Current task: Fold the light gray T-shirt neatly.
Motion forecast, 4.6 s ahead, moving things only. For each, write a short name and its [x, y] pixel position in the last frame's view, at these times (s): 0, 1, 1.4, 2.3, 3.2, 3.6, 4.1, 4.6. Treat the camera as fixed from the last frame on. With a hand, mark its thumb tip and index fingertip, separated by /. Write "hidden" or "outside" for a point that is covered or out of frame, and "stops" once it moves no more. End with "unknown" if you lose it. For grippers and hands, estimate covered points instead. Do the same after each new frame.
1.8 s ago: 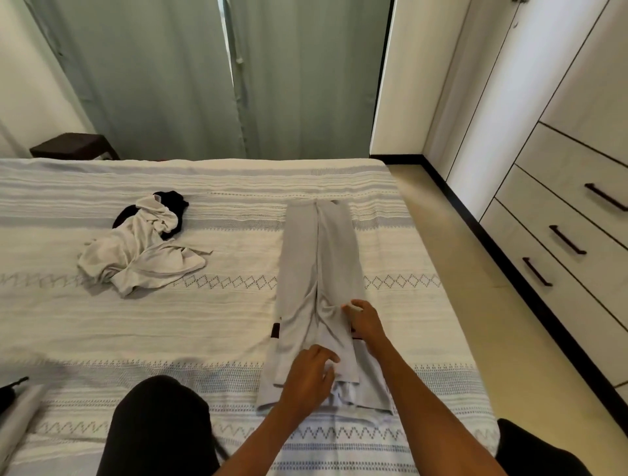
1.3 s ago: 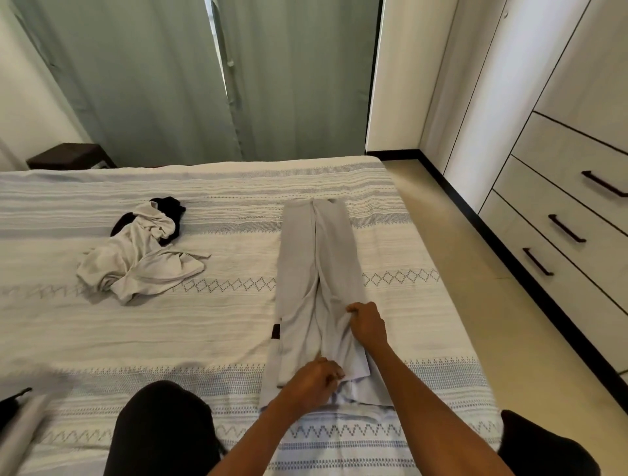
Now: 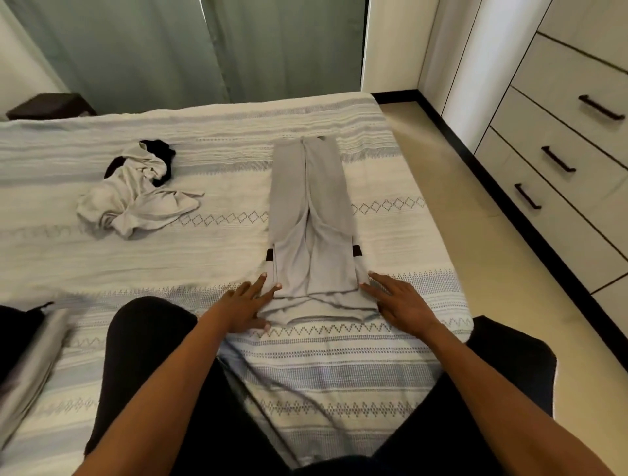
light gray T-shirt with black stripe: [313, 234] [323, 249] [324, 238] [316, 200] [317, 202] [315, 195] [316, 197] [312, 186]
left hand: [270, 326]/[278, 285] [290, 283]/[290, 288] [285, 270]/[287, 283] [272, 148]/[275, 157] [291, 173]/[290, 171] [300, 242]/[297, 220] [283, 239]/[285, 239] [273, 215]/[277, 205]
right hand: [379, 306]/[364, 284] [379, 279]/[381, 292] [376, 265]/[375, 276] [340, 148]/[335, 153] [329, 165]/[337, 162] [331, 235]/[337, 218] [359, 244]/[352, 229] [367, 208]/[358, 199]

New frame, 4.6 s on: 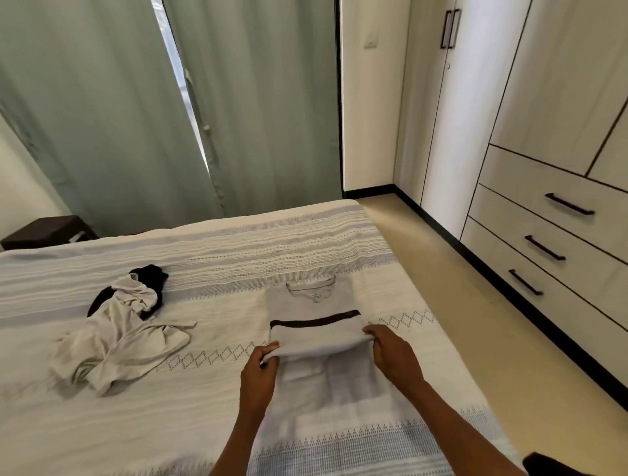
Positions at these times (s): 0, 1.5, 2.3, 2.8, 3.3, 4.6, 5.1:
light gray T-shirt with black stripe: [315, 320] [322, 402] [330, 425] [325, 424] [302, 424] outside outside
left hand: [274, 359]/[278, 347] [253, 343]/[257, 350] [293, 423]/[294, 406] [287, 396]/[284, 377] [257, 410]/[250, 404] unknown
right hand: [377, 341]/[366, 330] [373, 320]/[360, 315] [370, 403]/[359, 388] [345, 387]/[338, 367] [324, 368]/[321, 357] outside outside

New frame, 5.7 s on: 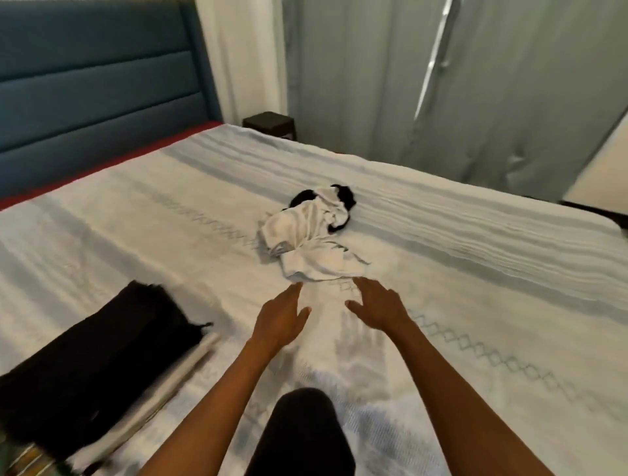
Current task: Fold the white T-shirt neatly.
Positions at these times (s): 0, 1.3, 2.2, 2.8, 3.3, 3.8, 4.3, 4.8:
white T-shirt with blue lettering: [307, 236] [437, 369] [493, 421] [466, 403] [486, 399] [481, 394] [466, 391] [448, 377]
left hand: [310, 305]/[299, 281] [419, 384]/[431, 358] [450, 395]/[430, 418] [421, 365]/[414, 384] [428, 354]/[415, 341] [419, 386]/[409, 386] [382, 329]/[382, 327] [492, 397]/[490, 410]
right hand: [347, 301]/[356, 277] [546, 441]/[524, 428] outside/[514, 457] [580, 419]/[558, 419] [583, 364]/[587, 334] [508, 432]/[535, 404] [566, 385]/[558, 400] [544, 397]/[545, 383]

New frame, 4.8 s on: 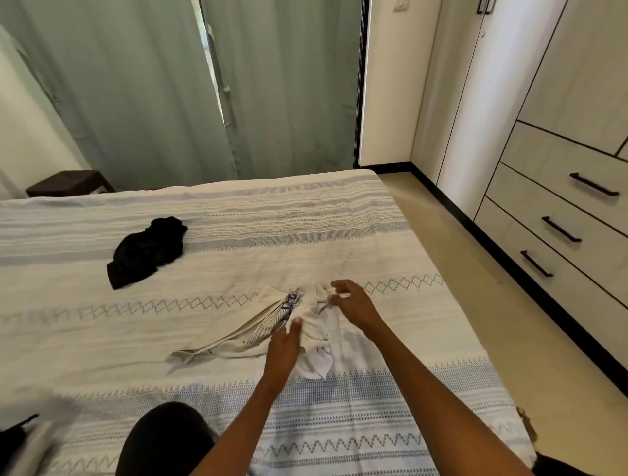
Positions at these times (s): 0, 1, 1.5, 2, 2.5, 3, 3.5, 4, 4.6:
white T-shirt with blue lettering: [280, 324] [293, 325] [296, 325] [307, 274] [339, 217] [332, 157] [328, 196] [306, 210] [302, 50]
left hand: [299, 318]/[306, 328] [299, 315]/[307, 329] [308, 300]/[320, 311] [297, 210]/[304, 206] [264, 93]/[258, 70] outside [136, 28]/[166, 51] [195, 124]/[180, 126] outside
right hand: [329, 298]/[332, 290] [343, 284]/[345, 267] [329, 343]/[333, 330] [361, 242]/[352, 241] [373, 95]/[379, 93] outside [468, 21]/[454, 49] [398, 119]/[397, 126] outside

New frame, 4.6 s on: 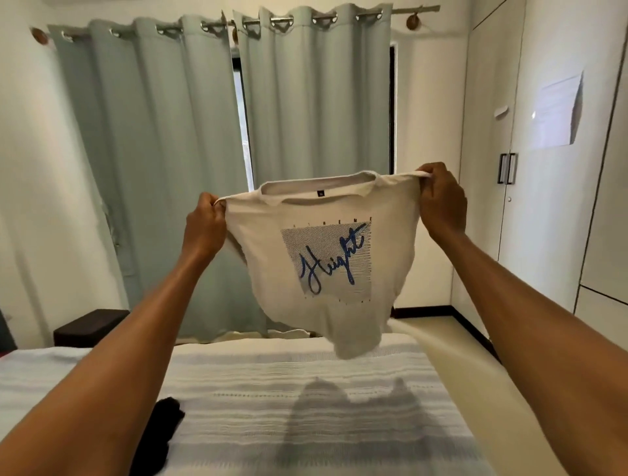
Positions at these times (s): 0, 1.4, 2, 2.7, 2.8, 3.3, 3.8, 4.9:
white T-shirt with blue lettering: [329, 263] outside outside outside outside outside outside outside
left hand: [217, 202]/[217, 210] outside outside outside outside outside outside outside
right hand: [431, 176]/[421, 174] outside outside outside outside outside outside outside

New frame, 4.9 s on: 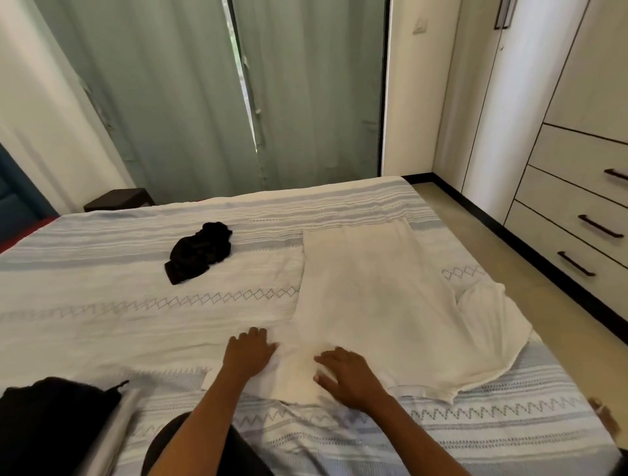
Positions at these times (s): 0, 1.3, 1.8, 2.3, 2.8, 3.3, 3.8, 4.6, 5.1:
white T-shirt with blue lettering: [371, 314] [357, 307] [364, 299] [371, 304] [371, 304] [371, 304] [371, 304] [371, 304] [383, 314]
left hand: [278, 341]/[261, 338] [472, 293]/[466, 291] [498, 301]/[506, 299] [464, 315]/[444, 299] [415, 281]/[413, 273] [330, 245]/[323, 236] [329, 239]/[318, 231] [278, 291]/[265, 294] [224, 375]/[218, 376]
right hand: [316, 373]/[316, 357] [526, 311]/[529, 316] [577, 360]/[591, 346] [475, 359]/[481, 340] [441, 288]/[442, 276] [378, 245]/[382, 235] [383, 230]/[394, 224] [321, 290]/[320, 288] [272, 334]/[267, 334]

